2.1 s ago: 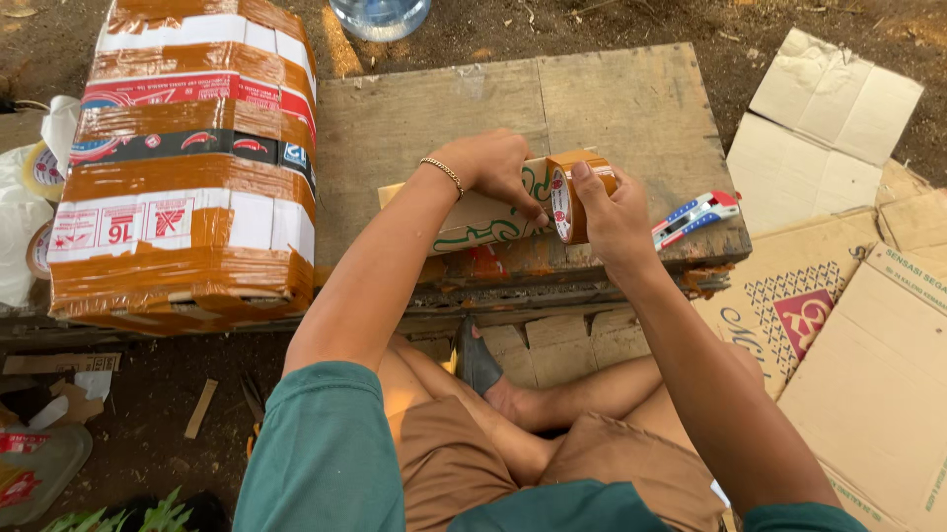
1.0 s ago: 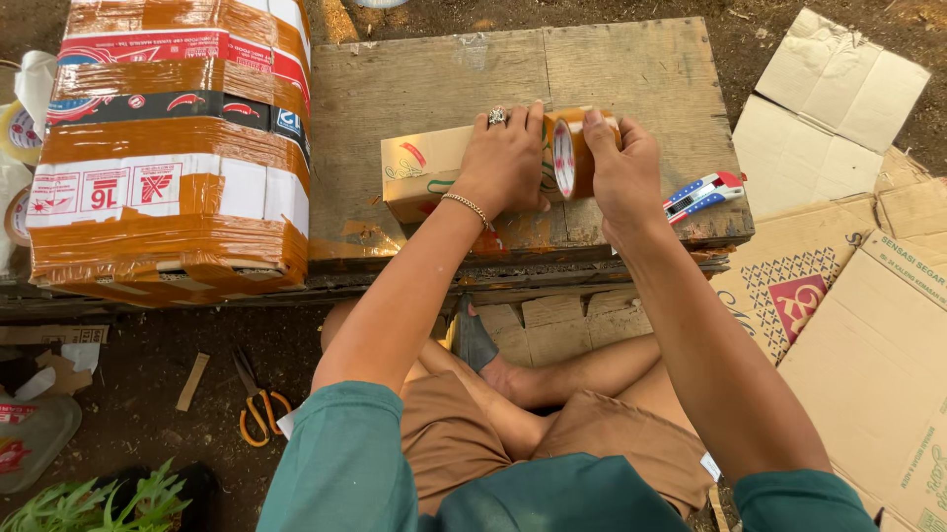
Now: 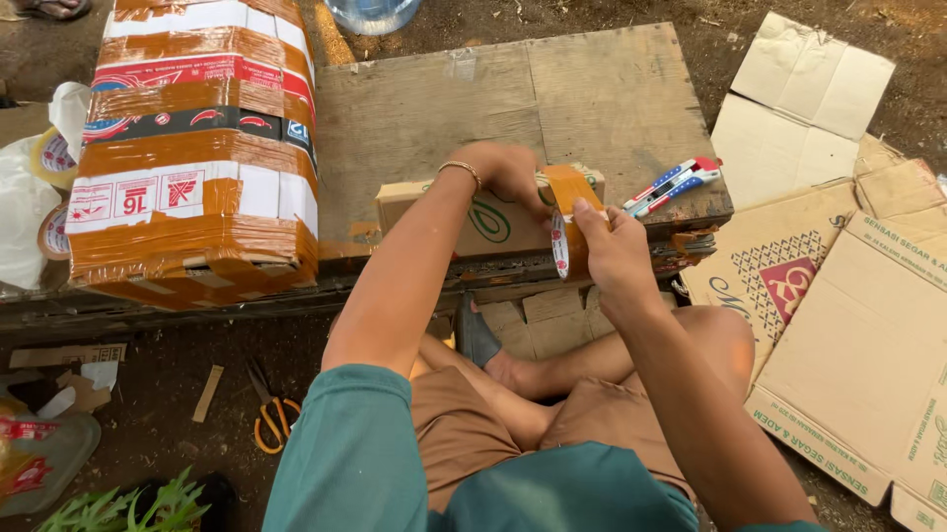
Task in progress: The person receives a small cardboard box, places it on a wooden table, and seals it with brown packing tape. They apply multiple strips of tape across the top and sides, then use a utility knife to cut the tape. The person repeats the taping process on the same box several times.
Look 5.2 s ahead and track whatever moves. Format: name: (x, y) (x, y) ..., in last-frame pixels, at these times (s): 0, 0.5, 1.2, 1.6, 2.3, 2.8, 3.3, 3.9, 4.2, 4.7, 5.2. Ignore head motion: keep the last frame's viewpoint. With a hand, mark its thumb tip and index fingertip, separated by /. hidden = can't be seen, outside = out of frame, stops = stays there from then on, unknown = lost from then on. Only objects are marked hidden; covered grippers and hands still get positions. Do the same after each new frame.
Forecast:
small cardboard box with green print: (491, 211) (474, 206) (482, 202) (484, 196) (479, 189) (481, 192) (480, 197) (482, 188) (485, 186) (480, 197) (484, 181)
roll of brown packing tape: (579, 241) (561, 188) (578, 255) (567, 262) (570, 195) (561, 267) (571, 193) (572, 229) (570, 251) (569, 205) (574, 207)
left hand: (543, 228)/(513, 204) (534, 234)/(511, 157) (541, 235)/(514, 148) (528, 233)/(512, 163) (532, 229)/(515, 139) (530, 231)/(520, 140) (537, 199)/(524, 158) (532, 229)/(513, 140) (531, 230)/(516, 141) (528, 204)/(507, 167) (530, 215)/(517, 126)
right hand: (585, 203)/(573, 215) (558, 122)/(548, 158) (591, 235)/(581, 245) (575, 241)/(567, 252) (586, 171)/(572, 182) (574, 242)/(564, 254) (584, 159)/(570, 168) (577, 194)/(566, 204) (575, 225)/(566, 233) (580, 177)/(567, 188) (587, 170)/(573, 183)

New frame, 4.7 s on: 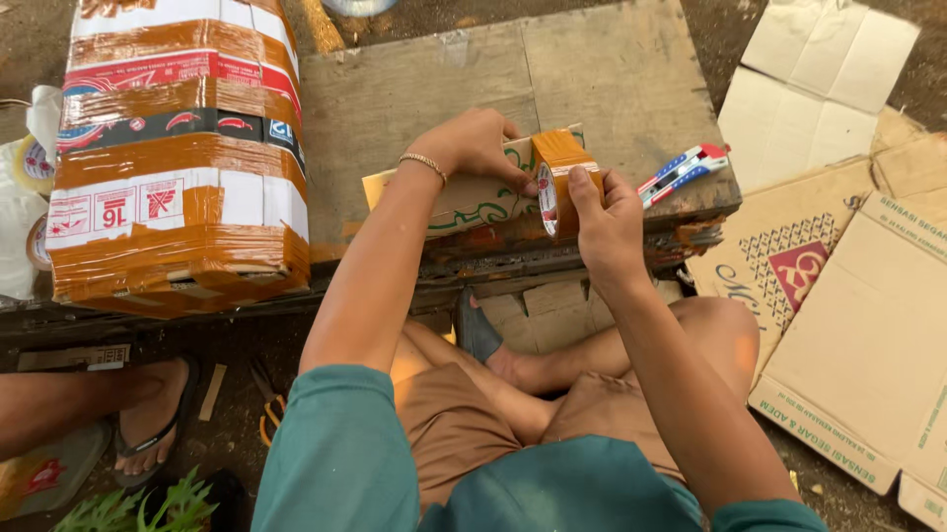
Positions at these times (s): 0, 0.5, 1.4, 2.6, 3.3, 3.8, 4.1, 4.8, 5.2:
small cardboard box with green print: (476, 189) (480, 172) (475, 169) (485, 172) (485, 172) (485, 172) (491, 171) (551, 137) (497, 119)
roll of brown packing tape: (568, 198) (574, 200) (556, 246) (576, 263) (575, 262) (570, 263) (550, 323) (483, 322) (472, 319)
red, white and blue utility knife: (682, 171) (682, 171) (682, 171) (718, 174) (693, 167) stops
left hand: (526, 196)/(504, 156) (529, 207)/(513, 113) (516, 182)/(584, 134) (579, 233)/(528, 204) (574, 226)/(575, 222) (573, 237)/(575, 241) (559, 297)/(563, 301) (460, 290)/(465, 287) (447, 291)/(447, 291)
right hand: (580, 169)/(565, 180) (587, 161)/(573, 175) (565, 223)/(558, 232) (671, 210)/(604, 180) (673, 195)/(628, 181) (553, 188)/(548, 117) (575, 212)/(552, 104) (562, 168)/(548, 174) (506, 186)/(499, 203)

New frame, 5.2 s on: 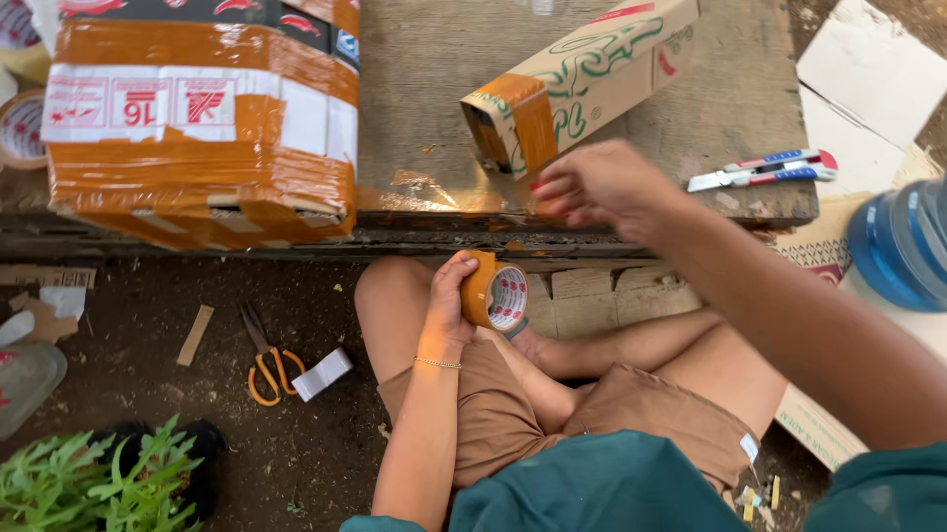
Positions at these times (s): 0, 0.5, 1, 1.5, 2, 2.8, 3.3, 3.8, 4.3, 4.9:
small cardboard box with green print: (580, 81) (550, 55) (607, 139) (612, 131) stops
roll of brown packing tape: (494, 294) (521, 305) (527, 322) (564, 306) (618, 292) (647, 150) (629, 131) stops
left hand: (471, 261)/(471, 261) (513, 272)/(515, 274) (527, 292)/(532, 290) (562, 302)/(552, 267) (621, 264)/(600, 256) (608, 81)/(580, 79) (590, 79)/(560, 81) (590, 87)/(563, 88) (548, 66)/(533, 58) (577, 41)/(578, 71)
right hand: (565, 159)/(546, 176) (582, 105)/(521, 6) (597, 213)/(592, 133) (603, 196)/(635, 90) (597, 332)/(632, 274) (665, 148)/(639, 157) (633, 83)/(612, 115) (625, 90)/(607, 126) (634, 86)/(612, 118) (639, 84)/(615, 116)

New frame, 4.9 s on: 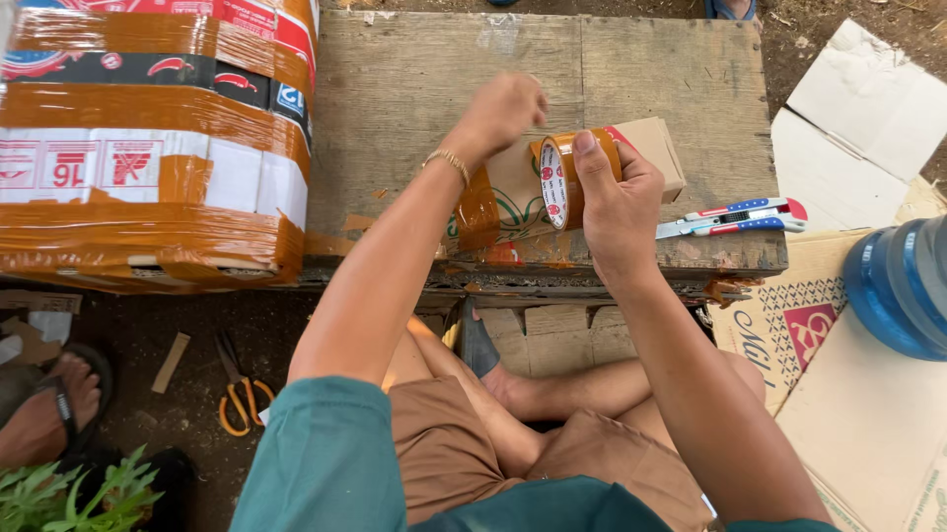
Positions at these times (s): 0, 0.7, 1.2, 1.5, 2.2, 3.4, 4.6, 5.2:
small cardboard box with green print: (562, 185) (555, 202) (554, 201) (556, 200) (559, 220) (547, 190) (552, 216) (549, 203)
roll of brown packing tape: (579, 177) (571, 201) (581, 268) (581, 277) (575, 262) (567, 261) (575, 235) (574, 220)
left hand: (543, 80)/(550, 108) (534, 252)/(509, 155) (548, 238)/(511, 157) (543, 244)/(505, 170) (534, 213)/(493, 201) (531, 237)/(513, 131) (528, 219)/(517, 188) (532, 247)/(517, 144)
right hand: (588, 135)/(569, 163) (584, 161)/(562, 183) (593, 221)/(571, 228) (593, 254)/(576, 266) (582, 220)/(563, 235) (579, 227)/(553, 246) (590, 188)/(573, 213) (568, 181)/(558, 198)

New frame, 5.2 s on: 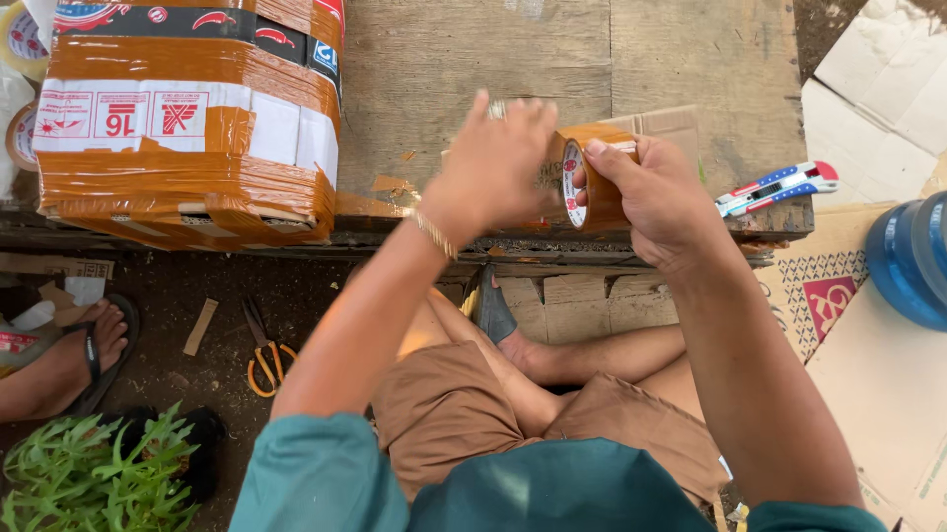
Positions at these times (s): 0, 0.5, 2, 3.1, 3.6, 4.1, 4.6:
roll of brown packing tape: (599, 182) (617, 189) (599, 161) (593, 226) (603, 145) (574, 256) (604, 182)
left hand: (555, 213)/(542, 109) (550, 210)/(540, 103) (541, 231)/(538, 121) (540, 217)/(529, 133) (549, 214)/(538, 103) (538, 202)/(544, 99) (557, 186)/(534, 114)
right hand: (595, 142)/(584, 160) (634, 154)/(612, 164) (627, 120)/(598, 148) (608, 198)/(593, 204) (620, 124)/(605, 130) (592, 218)/(582, 229) (619, 173)/(604, 174)

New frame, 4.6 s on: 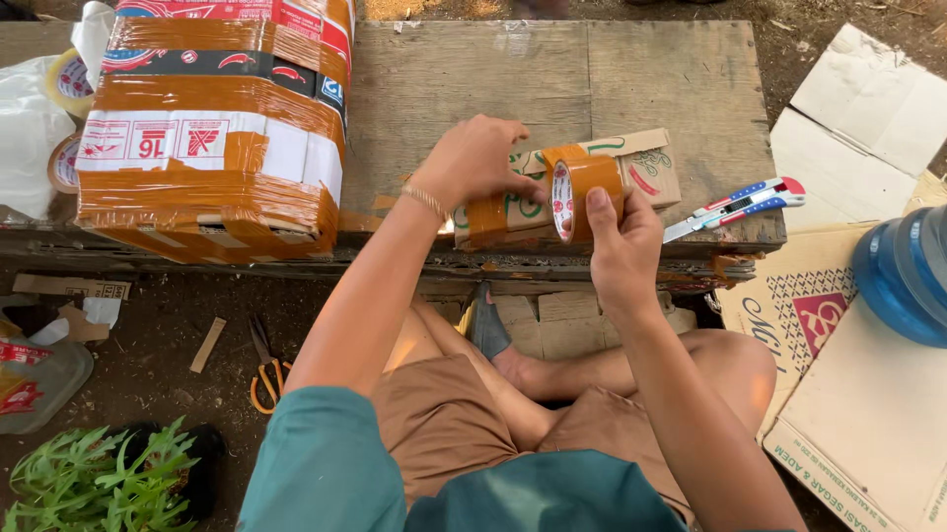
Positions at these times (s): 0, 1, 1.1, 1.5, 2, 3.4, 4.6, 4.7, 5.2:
small cardboard box with green print: (562, 188) (564, 185) (565, 185) (561, 182) (564, 176) (555, 166) stops
roll of brown packing tape: (586, 198) (567, 271) (570, 268) (578, 198) (582, 247) (560, 267) (533, 282) (507, 314) (385, 179)
red, white and blue utility knife: (740, 207) (740, 207) (740, 207) (740, 207) (740, 207) (722, 209) (759, 204) stops
left hand: (545, 205)/(523, 140) (543, 242)/(529, 144) (544, 235)/(527, 137) (543, 179)/(543, 114) (544, 223)/(532, 126) (571, 251)/(517, 213) (553, 255)/(552, 249) (530, 290)/(527, 283) (421, 187)/(414, 157)
right hand: (599, 189)/(586, 192) (580, 254)/(569, 262) (585, 246)/(572, 258) (598, 162)/(582, 170) (601, 205)/(592, 220) (694, 219)/(660, 197) (522, 207)/(518, 115) (531, 218)/(524, 117) (549, 213)/(530, 111)

